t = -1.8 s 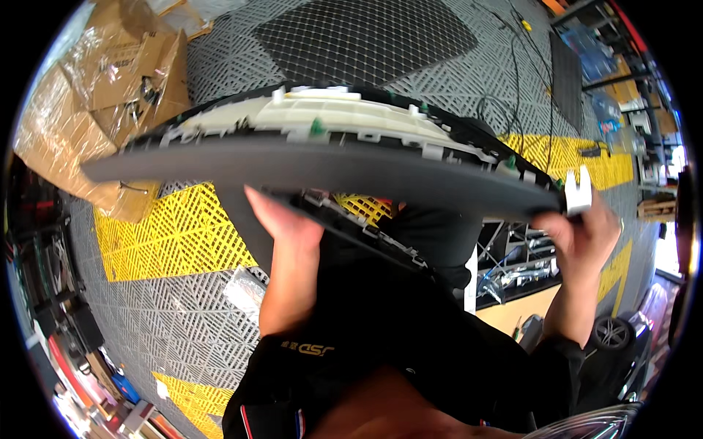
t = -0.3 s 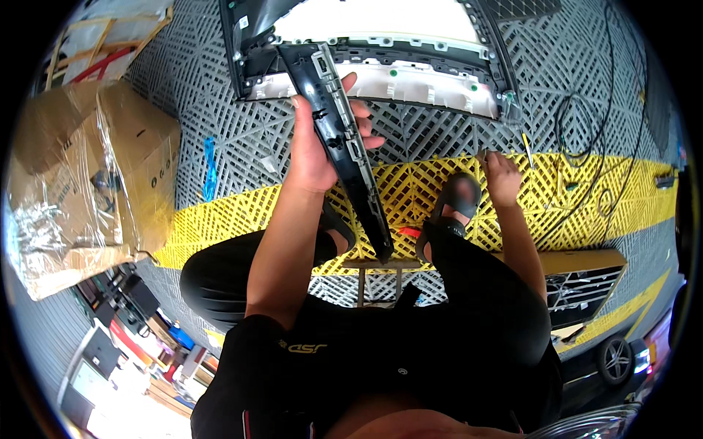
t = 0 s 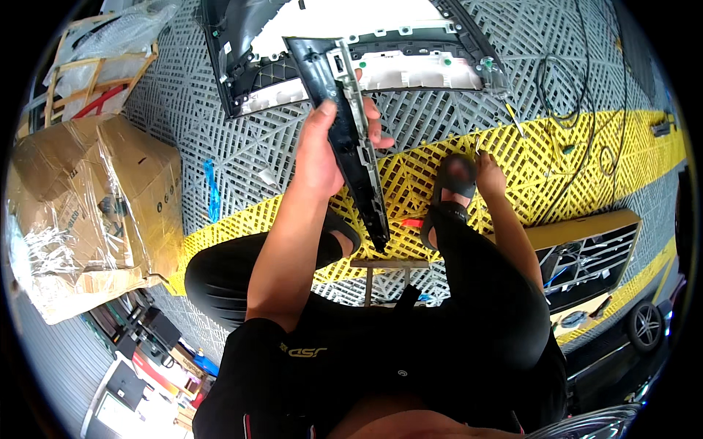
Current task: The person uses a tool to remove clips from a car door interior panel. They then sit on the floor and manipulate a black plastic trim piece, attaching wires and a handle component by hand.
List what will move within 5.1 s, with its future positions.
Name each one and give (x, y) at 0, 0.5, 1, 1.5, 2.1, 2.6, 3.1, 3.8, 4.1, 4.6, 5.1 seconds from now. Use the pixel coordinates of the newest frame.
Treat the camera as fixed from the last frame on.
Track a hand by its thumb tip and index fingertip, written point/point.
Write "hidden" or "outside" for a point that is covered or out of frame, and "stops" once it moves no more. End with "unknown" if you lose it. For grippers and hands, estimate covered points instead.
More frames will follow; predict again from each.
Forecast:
metal pry tool: (478, 151) outside outside outside (259, 433) (259, 424) (262, 426) (292, 375) (285, 376) (300, 334) (317, 343)
black plastic trim piece: (338, 137) (212, 337) outside outside outside (244, 434) (249, 435) (228, 370) (233, 382) (257, 353) (272, 347)
silver trim strip: (360, 132) (255, 345) outside outside outside (258, 437) (262, 438) (243, 372) (246, 383) (261, 350) (282, 346)
left hand: (322, 98)/(356, 73) (249, 342)/(202, 318) outside/(164, 436) outside outside outside/(201, 430) outside/(210, 437) (115, 368)/(126, 362) (126, 380)/(135, 372) (198, 339)/(199, 331) (217, 332)/(206, 321)

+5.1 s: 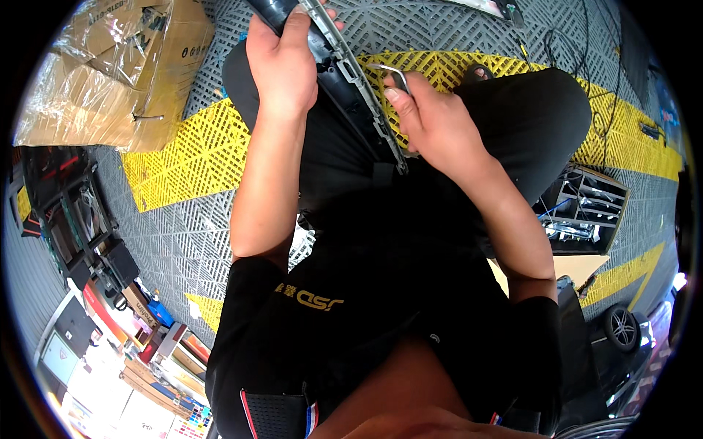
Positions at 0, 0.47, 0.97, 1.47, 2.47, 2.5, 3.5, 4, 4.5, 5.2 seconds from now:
metal pry tool: (397, 77) (380, 82) (386, 76) (410, 87) (395, 116) (396, 116) (423, 138) (415, 152) (406, 156) (405, 149)
black plastic trim piece: (333, 77) (323, 72) (344, 76) (333, 73) (328, 63) (328, 64) (330, 76) (311, 70) (315, 74) (341, 74)
silver trim strip: (351, 71) (344, 69) (363, 76) (356, 73) (363, 83) (363, 84) (351, 81) (340, 81) (347, 90) (367, 86)
left hand: (294, 13)/outside (293, 13)/(296, 2) (317, 7)/outside (289, 34)/(330, 24) (344, 55)/(344, 46) (346, 56)/(345, 48) (342, 86)/(362, 80) (322, 78)/(348, 72) (329, 81)/(351, 77) (351, 75)/(367, 75)
right hand: (389, 95)/(399, 92) (379, 96)/(396, 98) (389, 92)/(408, 97) (408, 100)/(416, 111) (399, 128)/(411, 130) (399, 128)/(411, 130) (421, 148)/(431, 158) (419, 165)/(427, 166) (412, 168)/(419, 165) (405, 156)/(413, 165)

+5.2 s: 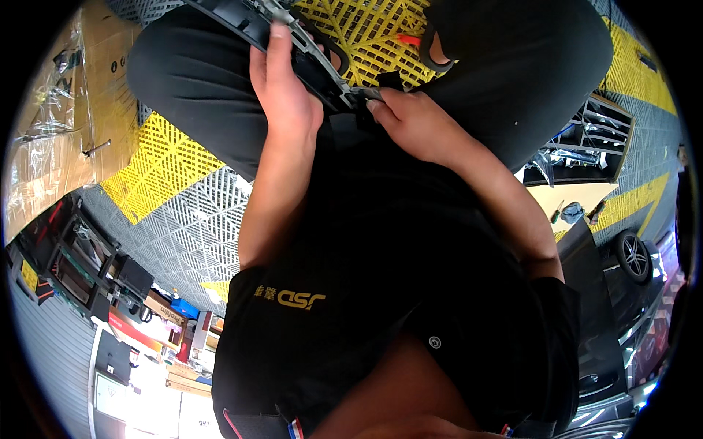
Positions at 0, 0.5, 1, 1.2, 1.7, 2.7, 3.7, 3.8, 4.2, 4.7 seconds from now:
metal pry tool: (369, 94) (380, 81) (387, 67) (383, 67) (374, 77) (366, 72) (633, 147) (642, 192) (586, 224) hidden
black plastic trim piece: (258, 31) (298, 29) (285, 8) (276, 5) (220, 33) (189, 72) hidden hidden (578, 191) (500, 183)
silver trim strip: (297, 33) (328, 40) (327, 19) (322, 20) (236, 14) (220, 50) (655, 112) (670, 165) (601, 220) (528, 193)
left hand: (268, 28)/(294, 20) (310, 31)/(334, 29) outside (283, 5)/outside (250, 28)/(284, 9) (271, 34)/(289, 23) (426, 40)/outside (497, 121)/(508, 27) (538, 357)/(554, 358) (507, 435)/(516, 431)
right hand: (371, 104)/(385, 112) (379, 98)/(391, 112) (388, 82)/(408, 90) (385, 84)/(404, 92) (373, 93)/(393, 100) (372, 90)/(393, 93) (633, 132)/(626, 114) (650, 191)/(645, 154) (583, 206)/(585, 207) (504, 187)/(504, 193)

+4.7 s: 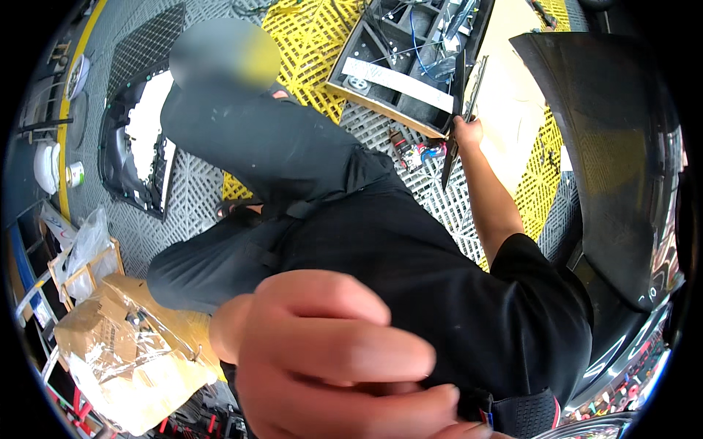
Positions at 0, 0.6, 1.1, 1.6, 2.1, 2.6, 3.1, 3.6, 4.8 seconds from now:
black plastic trim piece: (456, 119) (458, 97) (438, 95) (438, 91) (438, 91) (438, 91) (438, 91) (438, 91) hidden
silver trim strip: (475, 93) (470, 85) (442, 75) (426, 38) (120, 231) (113, 238) (120, 168) (107, 195) (112, 208)
black trim piece with wires: hidden hidden hidden hidden hidden hidden (468, 29) (475, 22) outside
left hand: (425, 438)/(442, 430) (146, 292)/(134, 292) (152, 276)/(135, 278) (155, 265)/(131, 266) (119, 227)/(117, 203) (105, 230)/(110, 215) (116, 159)/(123, 160) (99, 182)/(106, 179) (115, 208)/(116, 191)
right hand: (458, 118)/(466, 120) (455, 107)/(466, 111) (436, 93)/(431, 101) (410, 80)/(418, 76) (354, 68)/(342, 55) (433, 86)/(438, 88) (454, 43)/(465, 45) (480, 31)/(474, 33) outside

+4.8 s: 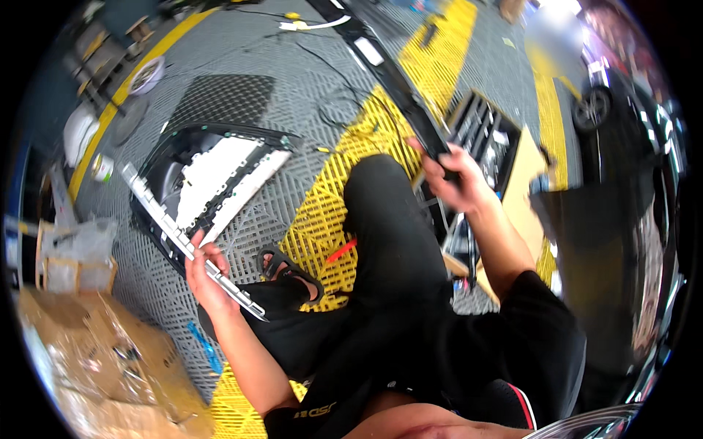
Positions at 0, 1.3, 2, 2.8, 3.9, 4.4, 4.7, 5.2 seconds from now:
silver trim strip: (189, 247) (168, 214) (203, 147) (243, 143) (228, 151) (231, 145) (232, 148) (232, 133)
black trim piece with wires: (387, 75) (214, 203) (216, 188) (234, 183) (232, 192) (229, 191) (232, 193) (228, 187)
left hand: (195, 250)/(199, 233) (207, 205)/(197, 218) (252, 225)/(212, 200) (242, 213)/(211, 201) (245, 215)/(207, 203) (244, 217)/(206, 210) stops
right hand: (445, 158)/(411, 142) (289, 214)/(281, 189) (202, 187)/(197, 169) (232, 194)/(239, 182) (227, 193)/(231, 179) (227, 195)/(232, 180) (228, 195)/(232, 184) (225, 191)/(230, 175)

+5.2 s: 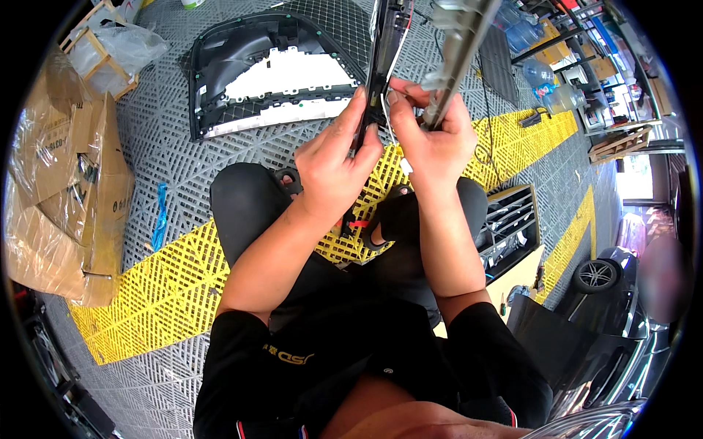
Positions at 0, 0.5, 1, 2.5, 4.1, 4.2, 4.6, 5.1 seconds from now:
silver trim strip: (450, 71) (429, 60) (437, 76) (431, 75) (408, 68) (406, 69) (411, 73) (412, 73)
right hand: (392, 98)/(408, 92) (391, 87)/(416, 78) (388, 100)/(402, 88) (389, 96)/(403, 85) (393, 104)/(404, 96) (392, 103)/(404, 95) (388, 107)/(399, 104) (390, 107)/(406, 94)

